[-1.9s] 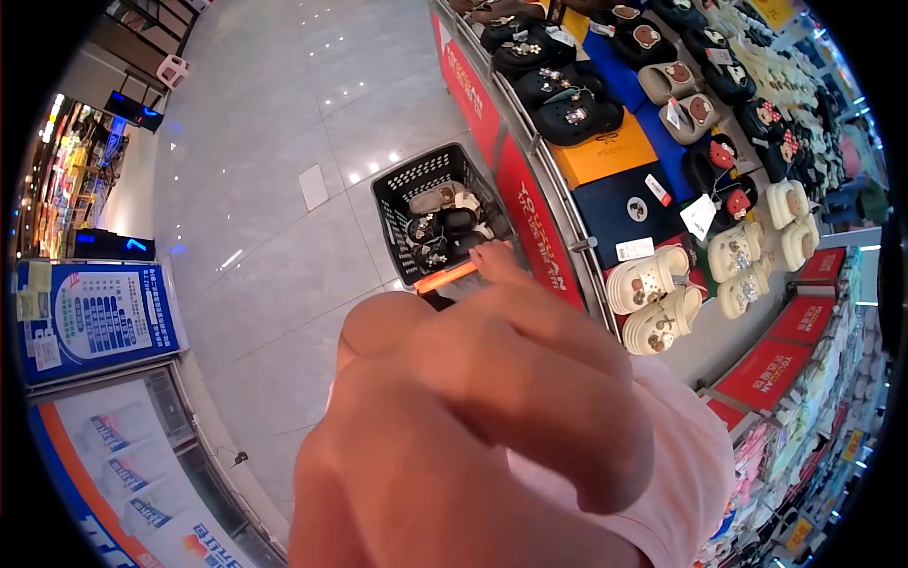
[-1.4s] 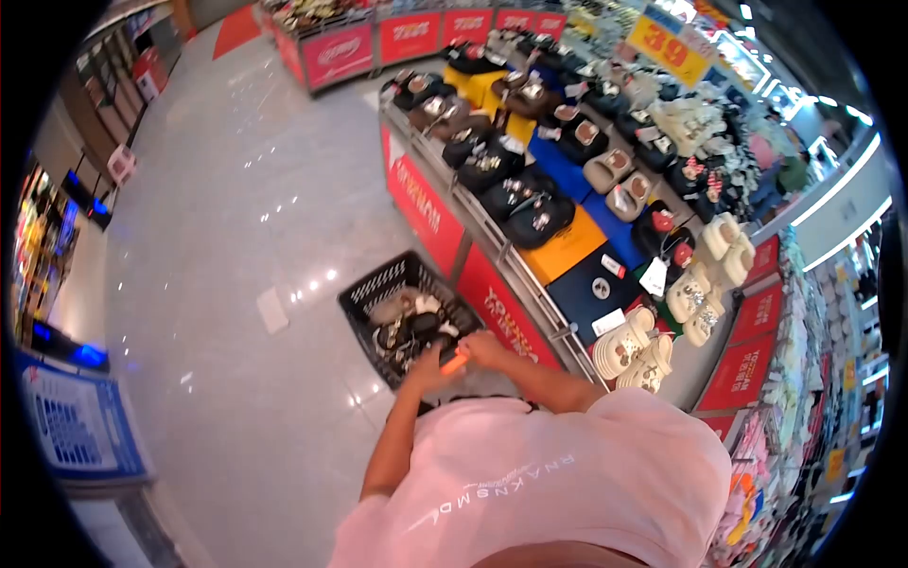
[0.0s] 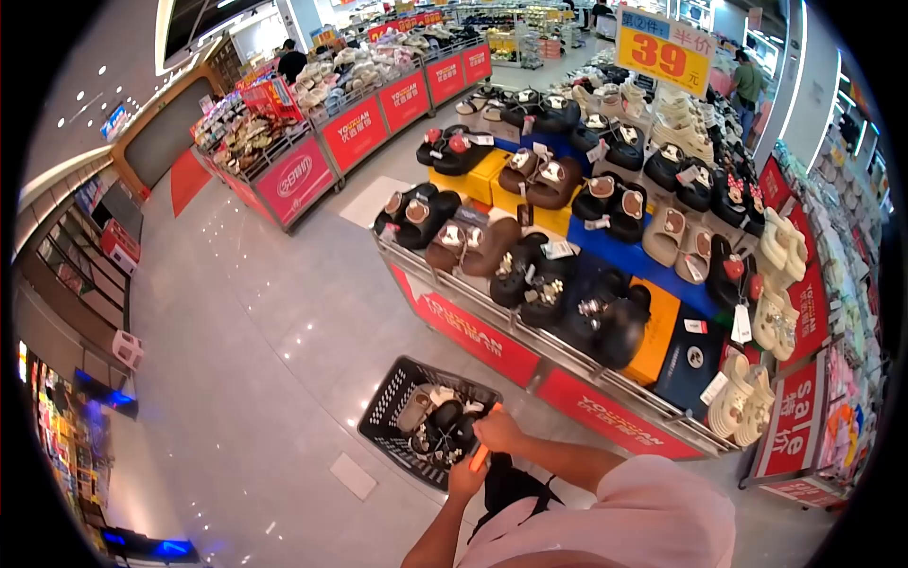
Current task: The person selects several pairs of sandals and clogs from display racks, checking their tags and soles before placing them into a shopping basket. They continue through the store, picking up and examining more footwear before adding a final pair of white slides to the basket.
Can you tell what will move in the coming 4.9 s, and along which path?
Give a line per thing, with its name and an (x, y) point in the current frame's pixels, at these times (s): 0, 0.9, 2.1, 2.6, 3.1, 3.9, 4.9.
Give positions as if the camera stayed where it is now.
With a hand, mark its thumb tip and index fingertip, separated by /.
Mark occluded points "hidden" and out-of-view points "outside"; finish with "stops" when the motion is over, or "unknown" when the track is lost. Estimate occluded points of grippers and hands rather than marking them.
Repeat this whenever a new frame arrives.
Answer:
black wheeled shopping basket with orange handle: (428, 422) (327, 366) (312, 268) (308, 245) (313, 221) (349, 178) (383, 142)
left hand: (486, 463)/(476, 465) (371, 407)/(369, 406) (292, 327)/(296, 310) (289, 289)/(292, 287) (292, 251)/(296, 250) (318, 206)/(320, 208) (356, 155)/(359, 155)
right hand: (476, 428)/(487, 434) (370, 376)/(381, 382) (299, 301)/(313, 311) (299, 274)/(308, 283) (310, 246)/(319, 256) (330, 198)/(336, 206) (369, 159)/(372, 169)

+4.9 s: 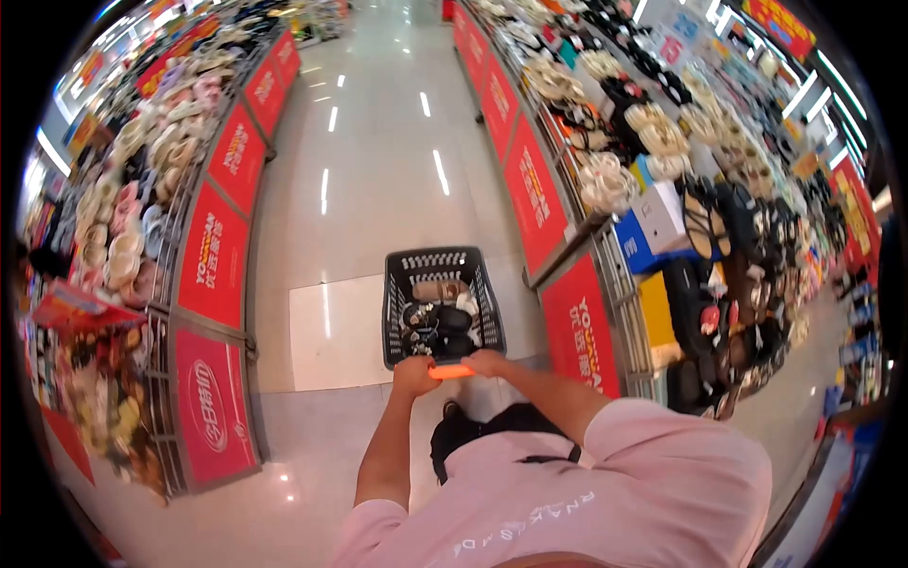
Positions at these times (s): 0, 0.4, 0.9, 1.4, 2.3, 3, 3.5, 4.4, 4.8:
black wheeled shopping basket with orange handle: (441, 308) (441, 272) (436, 225) (433, 192) (437, 159) (439, 160) (430, 161) stops
pair of black strappy sandals with beige insoles: (586, 136) (586, 136) (586, 136) (586, 136) (586, 136) (613, 107) (581, 64) (471, 40) (510, 45)
left hand: (439, 379)/(432, 369) (432, 324)/(426, 319) (428, 256)/(422, 252) (418, 202)/(416, 198) (419, 158)/(415, 158) (417, 162)/(414, 161) (459, 128)/(467, 122) (420, 79)/(427, 84) (485, 83)/(489, 88)
right hand: (461, 363)/(471, 370) (457, 308)/(463, 316) (450, 241)/(456, 250) (438, 196)/(446, 206) (580, 127)/(591, 123) (603, 113)/(606, 118) (594, 87)/(590, 85) (497, 69)/(490, 72) (528, 75)/(520, 79)

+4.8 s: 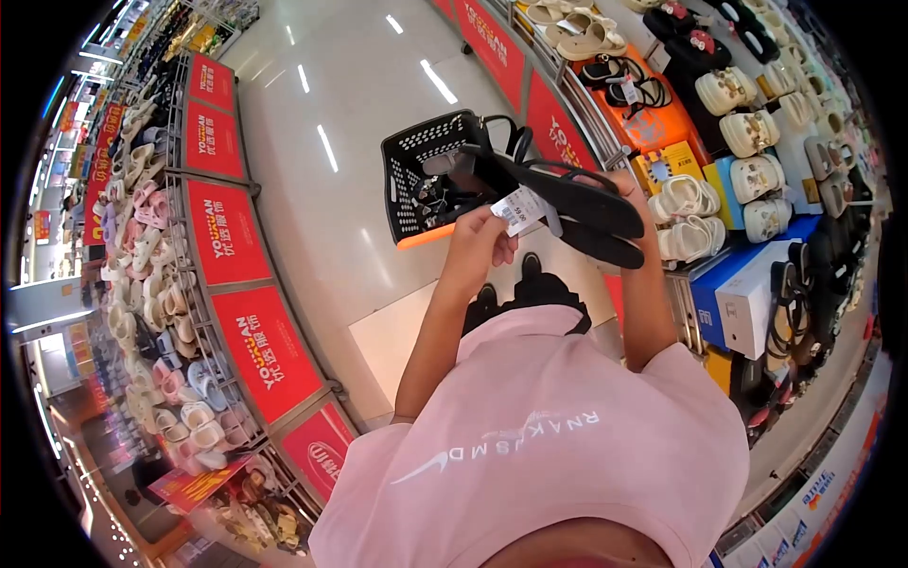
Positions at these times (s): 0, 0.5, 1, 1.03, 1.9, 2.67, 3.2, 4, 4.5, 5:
black wheeled shopping basket with orange handle: (437, 176) (437, 176) (437, 176) (437, 176) (440, 179) (440, 175) (437, 142) (424, 90) (414, 71) (396, 50)
pair of black strappy sandals with beige insoles: (553, 196) (545, 194) (511, 188) (511, 185) (417, 148) (424, 108) stops
left hand: (506, 217)/(515, 225) (467, 187)/(524, 175) (448, 164)/(493, 157) (449, 167)/(493, 161) (411, 220)/(410, 220) (411, 217)/(409, 221) (397, 170)/(399, 175) (410, 103)/(399, 110) (403, 67)/(398, 74) (386, 29)/(381, 37)
right hand: (586, 188)/(570, 187) (586, 227)/(588, 220) (538, 230)/(547, 217) (536, 222)/(544, 210) (408, 148)/(418, 147) (461, 207)/(474, 207) (432, 158)/(444, 166) (421, 78)/(432, 88) (414, 49)/(427, 56) (396, 20)/(406, 24)

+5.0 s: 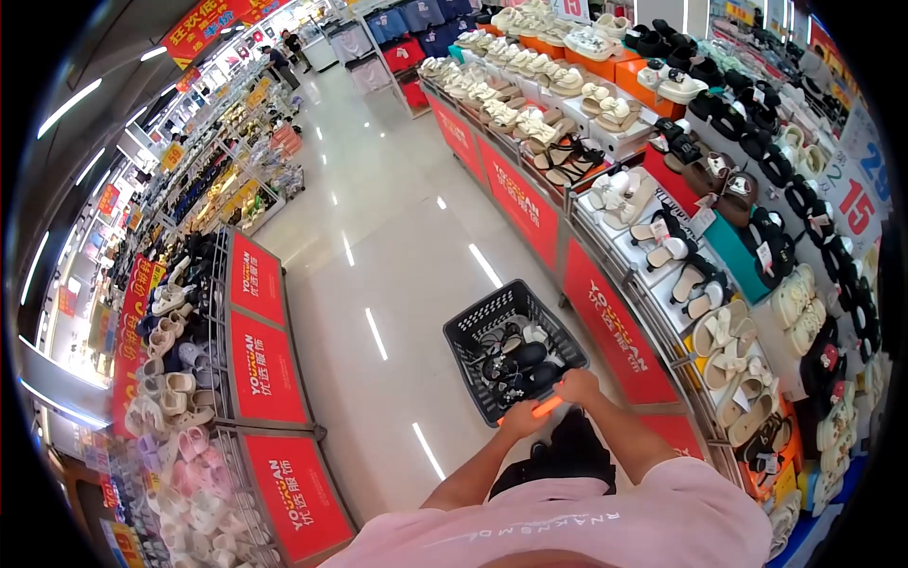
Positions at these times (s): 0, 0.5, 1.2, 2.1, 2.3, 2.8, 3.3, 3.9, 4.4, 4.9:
black wheeled shopping basket with orange handle: (514, 351) (491, 297) (454, 243) (441, 203) (438, 196) (428, 183) (422, 179) (422, 176) (432, 183) (444, 179)
left hand: (552, 414)/(539, 412) (513, 353)/(501, 354) (460, 279)/(453, 281) (442, 217)/(434, 221) (437, 210)/(429, 212) (422, 190)/(412, 190) (418, 180)/(409, 182) (421, 185)/(412, 186) (425, 179)/(418, 174) (438, 158)/(435, 152)
right hand: (558, 387)/(566, 387) (520, 326)/(529, 331) (475, 262)/(484, 269) (452, 201)/(458, 207) (446, 193)/(453, 199) (431, 179)/(441, 185) (427, 170)/(437, 175) (438, 139)/(441, 149) (526, 92)/(534, 95) (649, 50)/(663, 43)

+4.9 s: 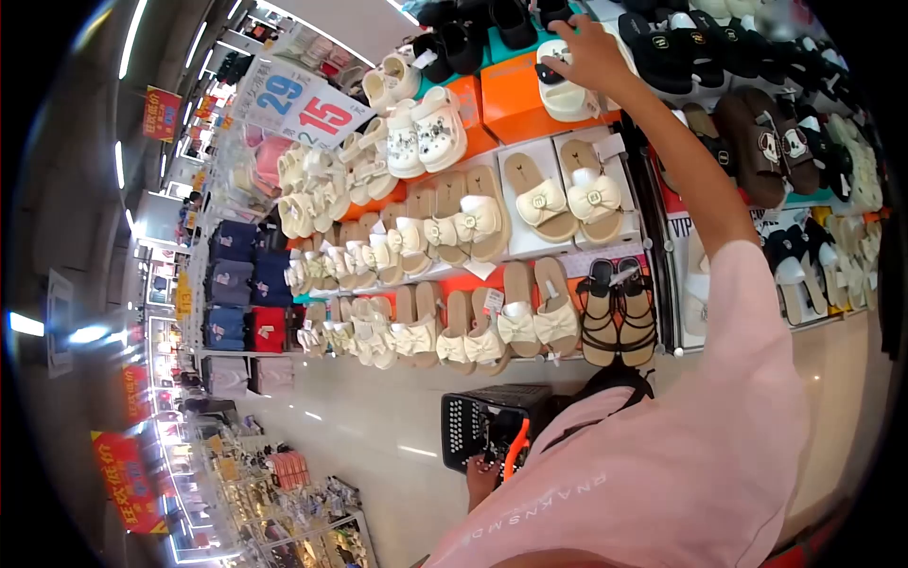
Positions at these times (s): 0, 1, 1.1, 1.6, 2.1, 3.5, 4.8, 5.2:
pair of white slides with black cartoon patches: (582, 77) (591, 111) (591, 139) (587, 244) (545, 383) (699, 408) (592, 368) (509, 397)
left hand: (499, 463)/(484, 459) (559, 341)/(544, 325) (578, 319)/(557, 300) (555, 375)/(561, 389) (422, 428)/(463, 389) (651, 406)/(671, 396) (492, 449)/(528, 420) (425, 468)/(439, 448)
right hand: (552, 61)/(556, 27) (559, 121)/(586, 92) (558, 165)/(586, 123) (531, 340)/(576, 300) (440, 494)/(482, 480) (762, 457)/(740, 457) (539, 511)/(559, 485) (448, 512)/(448, 492)

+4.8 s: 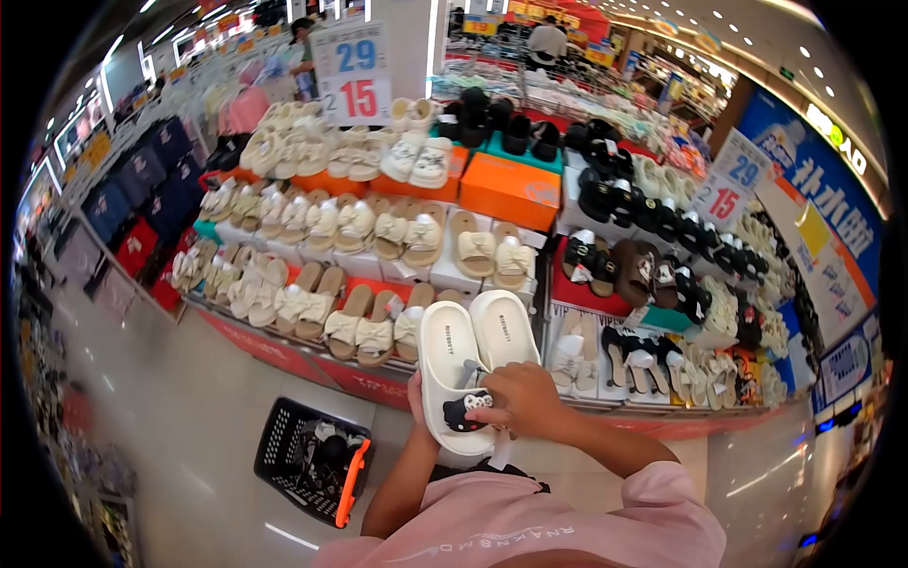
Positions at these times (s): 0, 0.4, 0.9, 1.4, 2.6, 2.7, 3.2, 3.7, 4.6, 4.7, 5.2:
black wheeled shopping basket with orange handle: (312, 459) (312, 459) (312, 459) (312, 459) (303, 461) (302, 462) (303, 466) (291, 480) (288, 502) (289, 507) (296, 529)
pair of white slides with black cartoon patches: (478, 369) (394, 380) (327, 417) (318, 441) (294, 457) stops
left hand: (413, 371)/(455, 350) (306, 401)/(335, 379) (252, 439)/(270, 430) (330, 486)/(332, 490) (324, 486)/(329, 494) (325, 487)/(330, 494) (332, 471)/(339, 482) (298, 450)/(314, 460) (273, 452)/(287, 457) (270, 456)/(285, 460) (245, 479)/(256, 481)
right hand: (472, 419)/(491, 394) (347, 433)/(351, 411) (305, 451)/(292, 436) (282, 424)/(283, 422) (355, 476)/(360, 472) (353, 478)/(355, 473) (354, 463)/(351, 464) (318, 434)/(318, 437) (283, 437)/(282, 440) (279, 439)/(278, 443) (251, 461)/(249, 464)

